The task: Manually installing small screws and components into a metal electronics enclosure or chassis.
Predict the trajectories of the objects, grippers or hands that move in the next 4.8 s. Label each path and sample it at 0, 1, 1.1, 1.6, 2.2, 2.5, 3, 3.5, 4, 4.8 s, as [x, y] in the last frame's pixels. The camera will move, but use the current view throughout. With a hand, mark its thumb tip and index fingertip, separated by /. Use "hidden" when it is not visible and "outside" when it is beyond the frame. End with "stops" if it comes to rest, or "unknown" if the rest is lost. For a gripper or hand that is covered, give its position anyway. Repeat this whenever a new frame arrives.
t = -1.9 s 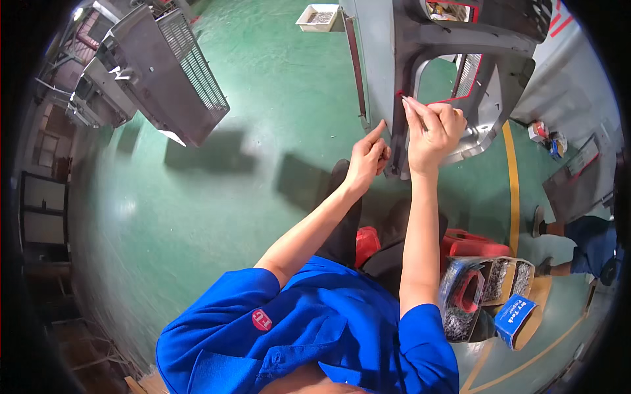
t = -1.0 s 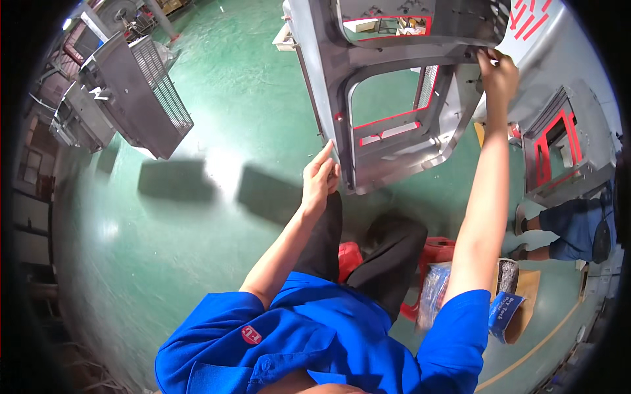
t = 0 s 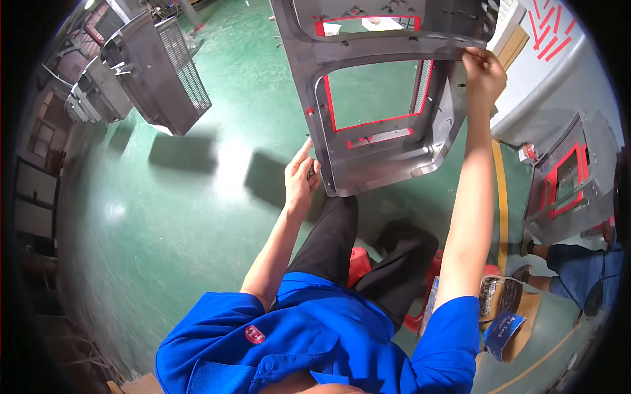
gray metal chassis with red-taped window: [380, 84] [393, 97] [385, 98] [392, 116] [408, 130] [418, 126] [418, 126] [371, 87] [377, 99] [373, 93]
handful of small screws: [311, 174] [316, 187] hidden hidden hidden hidden hidden hidden hidden hidden
small metal screw: hidden hidden hidden hidden hidden hidden [417, 209] [454, 154] [445, 99] [452, 84]
left hand: [311, 160]/[310, 140] [311, 170]/[314, 155] [317, 185]/[325, 175] [388, 191]/[386, 175] [381, 198]/[381, 179] [401, 206]/[403, 215] [409, 202]/[408, 218] [385, 181]/[385, 163] [380, 188]/[377, 166] [392, 193]/[389, 167]
right hand: [465, 53]/[469, 51] [477, 51]/[482, 53] [471, 51]/[478, 53] [479, 56]/[485, 56] [497, 69]/[501, 71] [426, 187]/[427, 181] [421, 211]/[422, 208] [456, 159]/[456, 156] [448, 105]/[449, 101] [452, 89]/[452, 85]

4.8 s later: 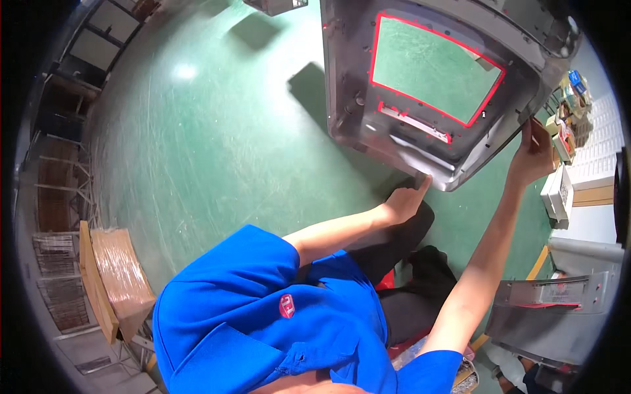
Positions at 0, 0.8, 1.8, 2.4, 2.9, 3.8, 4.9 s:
gray metal chassis with red-taped window: [436, 71] [402, 41] stops
gray metal chassis with red-taped window: [547, 315] [547, 315] [547, 315] [569, 306] [572, 289] [550, 298] [541, 258]
handful of small screws: hidden [415, 238] hidden [493, 297] [501, 295] [499, 276] [460, 235]
left hand: [412, 202]/[426, 174] [427, 225]/[432, 225] [455, 267]/[454, 277] [505, 298]/[514, 287] [513, 296]/[523, 278] [507, 278]/[520, 260] [473, 226]/[477, 223]
right hand: [528, 122]/[530, 118] [424, 246]/[427, 238] [447, 288]/[448, 287] [564, 337]/[565, 339] unknown

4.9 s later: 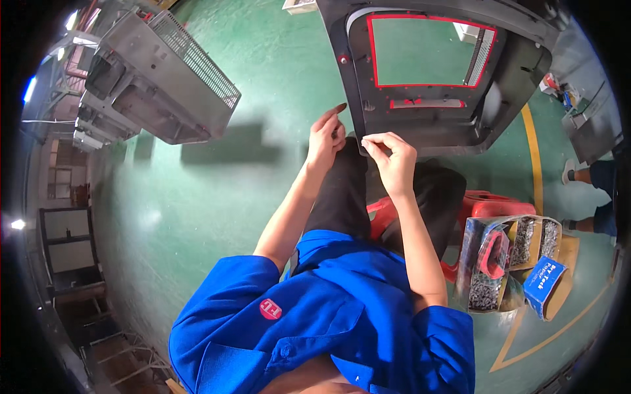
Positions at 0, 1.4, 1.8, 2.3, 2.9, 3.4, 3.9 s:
gray metal chassis with red-taped window: [434, 54] [414, 63] [385, 57] [359, 55] [361, 58] [359, 55] [328, 46]
small metal screw: [363, 142] [408, 130] [386, 126] [368, 128] [370, 129] [366, 130] hidden
left hand: [334, 115]/[344, 109] [388, 114]/[384, 99] [365, 114]/[359, 98] [348, 119]/[340, 103] [350, 121]/[342, 105] [350, 124]/[341, 106] [323, 145]/[328, 138]
right hand: [368, 142]/[369, 140] [409, 130]/[412, 130] [386, 127]/[390, 126] [370, 130]/[373, 128] [371, 131]/[374, 129] [368, 131]/[370, 132] [342, 147]/[343, 146]

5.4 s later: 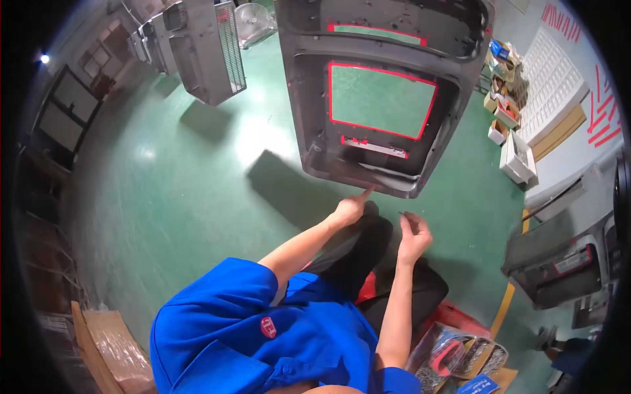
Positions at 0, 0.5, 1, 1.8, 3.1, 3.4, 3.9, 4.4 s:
gray metal chassis with red-taped window: [380, 87] [391, 83] [384, 79] [390, 94] [395, 132] [400, 85] stops
small metal screw: [401, 213] [494, 32] [497, 32] [499, 43] hidden hidden hidden hidden
left hand: [358, 207]/[369, 185] [358, 210]/[366, 186] [362, 215]/[368, 188] [377, 216]/[384, 191] [369, 211]/[374, 187] [388, 220]/[392, 210] [443, 265]/[448, 270] [461, 266]/[466, 270]
right hand: [408, 212]/[411, 211] [498, 39]/[502, 36] [500, 34]/[501, 33] [503, 44]/[502, 38] [501, 40]/[503, 40] [453, 195]/[452, 191] [443, 282]/[445, 281] [472, 279]/[471, 274]

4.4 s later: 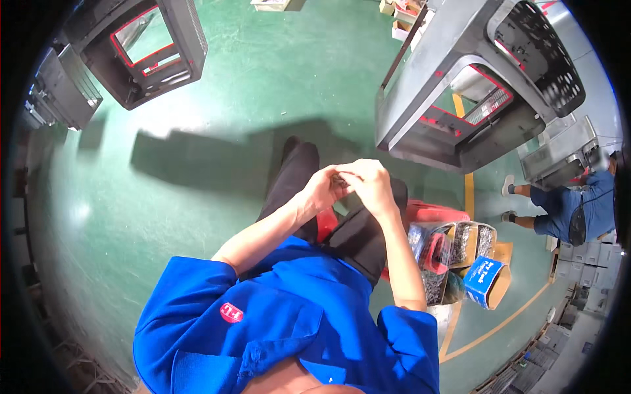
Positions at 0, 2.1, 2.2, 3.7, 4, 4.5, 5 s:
gray metal chassis with red-taped window: [475, 89] [475, 89] [475, 89] [398, 60] [395, 64] [374, 55] [360, 53]
handful of small screws: [338, 182] [371, 86] [371, 86] [364, 82] [360, 88] [347, 89] [338, 90]
small metal screw: hidden hidden hidden [390, 75] [400, 138] [379, 134] [368, 125]
left hand: [338, 165]/[347, 169] [369, 65]/[388, 65] [369, 64]/[388, 65] [359, 65]/[376, 64] [358, 70]/[372, 67] [344, 71]/[358, 69] [334, 72]/[348, 69]
right hand: [347, 173]/[344, 167] [406, 61]/[407, 57] [414, 61]/[417, 57] [400, 85]/[401, 80] [407, 137]/[404, 137] [380, 142]/[380, 135] [373, 127]/[373, 127]

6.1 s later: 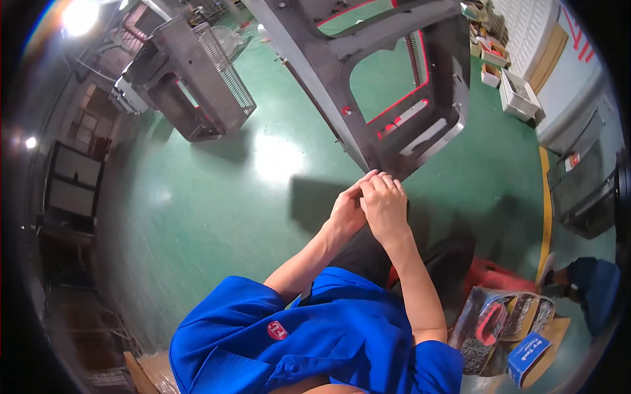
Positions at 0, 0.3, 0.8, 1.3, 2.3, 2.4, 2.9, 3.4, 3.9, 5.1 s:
gray metal chassis with red-taped window: [380, 69] [380, 69] [386, 70] [378, 74] [374, 78] [367, 81] [333, 89] [335, 86] [341, 85] [352, 86]
small metal screw: hidden hidden hidden hidden hidden hidden [380, 162] [390, 15] [375, 15] [386, 18]
left hand: [362, 179]/[377, 171] [366, 178]/[378, 172] [379, 172]/[387, 171] [379, 176]/[385, 177] [391, 171]/[396, 179] [391, 170]/[394, 178] [388, 169]/[386, 172] [386, 166]/[390, 164] [383, 177]/[387, 174] [402, 159]/[408, 163]
right hand: [367, 190]/[368, 183] [369, 192]/[368, 190] [304, 79]/[299, 74] [296, 63]/[291, 59] [356, 126]/[361, 119] [382, 158]/[386, 153] [381, 163]/[385, 159] [391, 17]/[392, 14] [380, 20]/[384, 16] [388, 22]/[389, 15]

